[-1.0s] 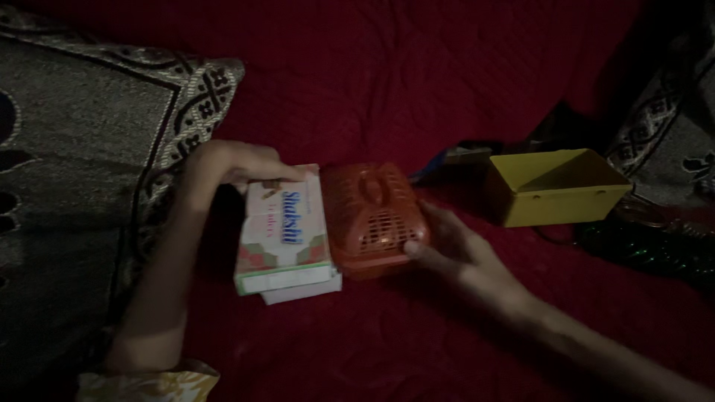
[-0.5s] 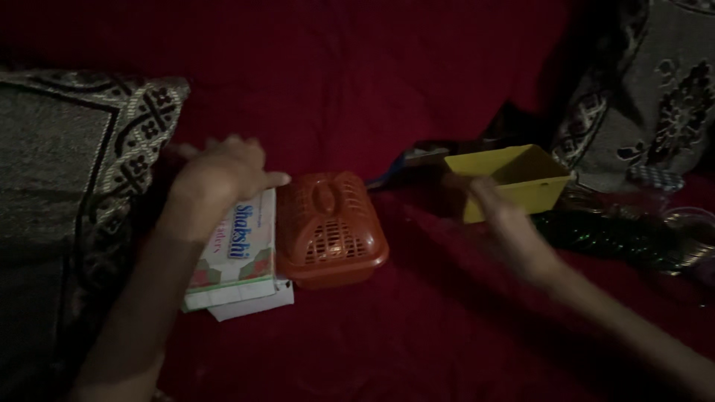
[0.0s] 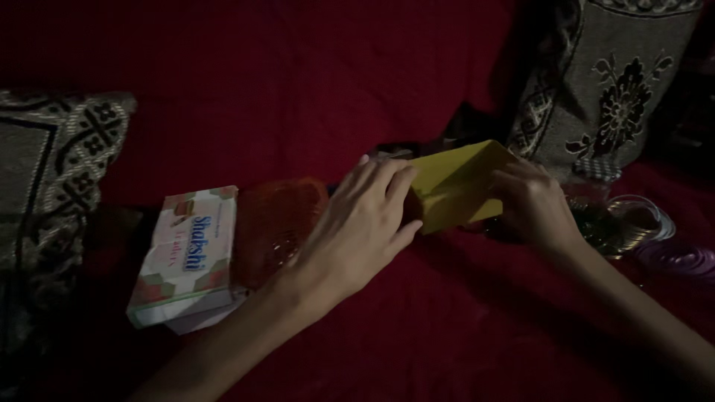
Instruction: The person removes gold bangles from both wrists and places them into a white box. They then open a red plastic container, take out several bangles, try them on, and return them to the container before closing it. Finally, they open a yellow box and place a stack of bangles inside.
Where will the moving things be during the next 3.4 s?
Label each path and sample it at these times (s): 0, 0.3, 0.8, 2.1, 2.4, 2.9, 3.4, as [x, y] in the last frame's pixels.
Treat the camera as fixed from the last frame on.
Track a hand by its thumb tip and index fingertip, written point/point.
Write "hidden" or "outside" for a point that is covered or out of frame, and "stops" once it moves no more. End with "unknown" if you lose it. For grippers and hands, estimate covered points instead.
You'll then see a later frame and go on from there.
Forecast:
yellow plastic box: [456, 188] [466, 247] [491, 298] [511, 288] stops
stack of dark green bangles: [595, 229] [595, 229] [595, 229] [595, 229] [595, 208] [598, 198] [607, 207]
left hand: [421, 224]/[410, 166] [462, 288]/[466, 239] [510, 368]/[478, 353] [512, 247]/[478, 242] [521, 249]/[506, 222] [538, 248]/[532, 236] [539, 270]/[517, 260]
right hand: [507, 189]/[488, 187] [528, 273]/[512, 266] [560, 364]/[562, 337] [629, 232]/[636, 222] [619, 215]/[600, 207] [590, 209]/[570, 197] [590, 232]/[557, 211]

